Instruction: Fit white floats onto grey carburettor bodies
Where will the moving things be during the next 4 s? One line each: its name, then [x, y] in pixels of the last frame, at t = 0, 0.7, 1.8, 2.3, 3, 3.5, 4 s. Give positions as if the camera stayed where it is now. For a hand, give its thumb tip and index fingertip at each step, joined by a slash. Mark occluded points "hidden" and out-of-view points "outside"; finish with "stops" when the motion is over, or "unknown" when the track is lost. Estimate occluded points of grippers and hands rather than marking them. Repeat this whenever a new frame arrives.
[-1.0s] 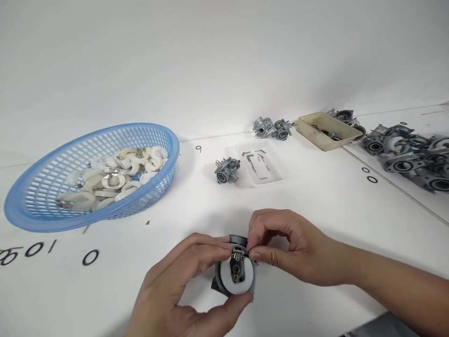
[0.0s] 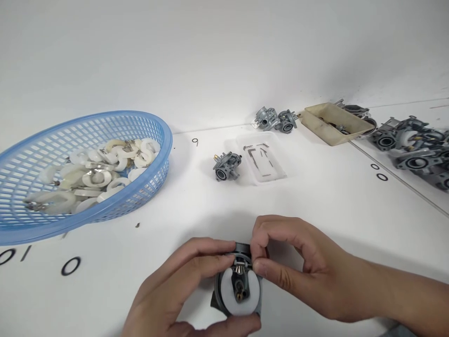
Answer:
right hand: [252, 274]/[262, 272] [248, 284]/[254, 266] [250, 281]/[262, 276] [245, 292]/[256, 274] [251, 298]/[252, 272] [249, 293]/[248, 268] [265, 315]/[249, 252]

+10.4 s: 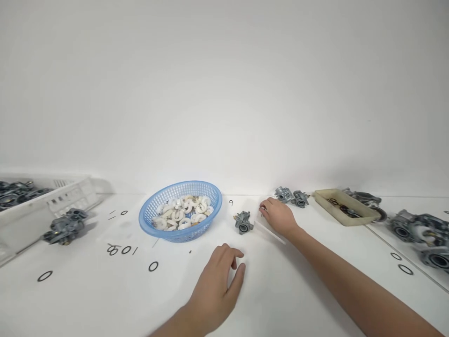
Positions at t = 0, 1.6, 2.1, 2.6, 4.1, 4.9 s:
grey carburettor body: [243, 222] [243, 222] [243, 222] [243, 222] [236, 248] [236, 268]
thin metal hinge pin: hidden hidden [270, 197] hidden [258, 251] [254, 268]
left hand: [240, 265]/[244, 262] [133, 289]/[140, 278] unknown
right hand: [259, 210]/[261, 208] [270, 214]/[271, 209] [275, 202]/[271, 201] outside/[243, 330] [262, 256]/[264, 258] [256, 273]/[261, 276]

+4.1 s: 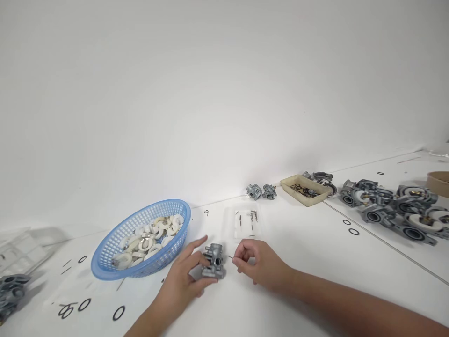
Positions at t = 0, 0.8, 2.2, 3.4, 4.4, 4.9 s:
grey carburettor body: [213, 260] [213, 281] [217, 307] [213, 277] [217, 305] [217, 306]
thin metal hinge pin: [231, 257] [226, 278] [222, 290] hidden [224, 296] [221, 291]
left hand: [214, 273]/[207, 271] [219, 295]/[215, 275] [198, 293]/[210, 296] [215, 281]/[208, 281] [227, 311]/[214, 274] [230, 310]/[216, 293]
right hand: [235, 262]/[237, 263] [228, 283]/[233, 284] [226, 297]/[231, 296] [224, 288]/[233, 289] [234, 304]/[230, 300] [227, 297]/[227, 298]

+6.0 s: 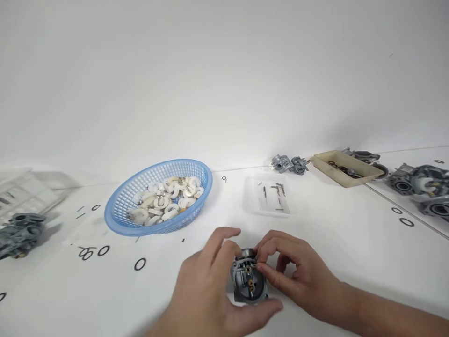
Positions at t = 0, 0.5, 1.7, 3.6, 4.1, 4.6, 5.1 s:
grey carburettor body: [248, 278] [247, 294] [251, 285] [250, 289] [249, 291] [249, 288] [252, 283]
white horseshoe float: hidden hidden [242, 286] hidden hidden [247, 329] [256, 305]
thin metal hinge pin: [253, 266] [250, 285] hidden [253, 282] [252, 283] [255, 286] [259, 283]
left hand: [272, 292]/[243, 259] [166, 197]/[163, 187] [252, 301]/[248, 264] unknown
right hand: [260, 265]/[259, 268] [259, 291]/[258, 290] [260, 289]/[260, 287] [261, 286]/[262, 287] [262, 288]/[263, 290] [264, 289]/[265, 291] [266, 289]/[268, 291]

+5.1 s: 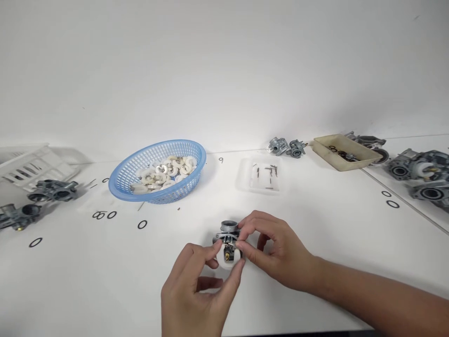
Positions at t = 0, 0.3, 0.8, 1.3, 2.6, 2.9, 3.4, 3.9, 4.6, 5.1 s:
left hand: [237, 260]/[225, 247] [236, 257]/[223, 247] [227, 253]/[224, 242] [229, 251]/[223, 242] [231, 254]/[225, 245] [231, 253]/[225, 243] [231, 253]/[227, 240] [231, 252]/[227, 239] [234, 257]/[230, 241] [236, 259]/[229, 244]

